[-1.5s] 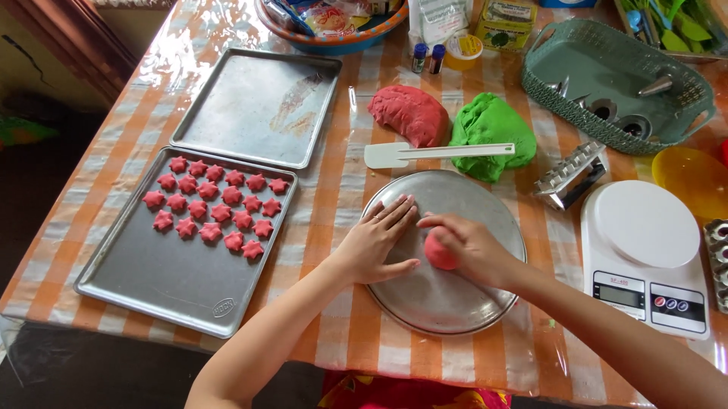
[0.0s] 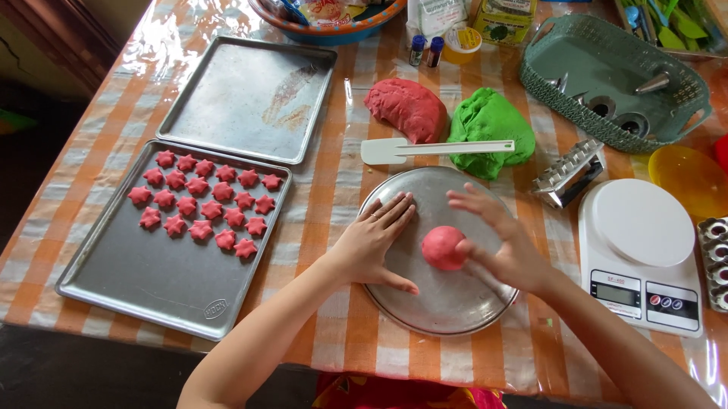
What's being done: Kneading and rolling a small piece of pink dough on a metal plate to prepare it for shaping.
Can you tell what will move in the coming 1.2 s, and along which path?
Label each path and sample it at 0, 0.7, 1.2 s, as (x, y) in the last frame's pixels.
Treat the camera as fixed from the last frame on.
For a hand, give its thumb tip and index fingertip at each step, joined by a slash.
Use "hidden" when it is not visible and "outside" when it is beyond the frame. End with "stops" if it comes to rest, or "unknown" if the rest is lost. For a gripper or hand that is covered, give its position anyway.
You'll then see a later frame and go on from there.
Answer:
right hand: (454, 250)/(448, 206) (425, 246)/(422, 239) (425, 250)/(420, 241)

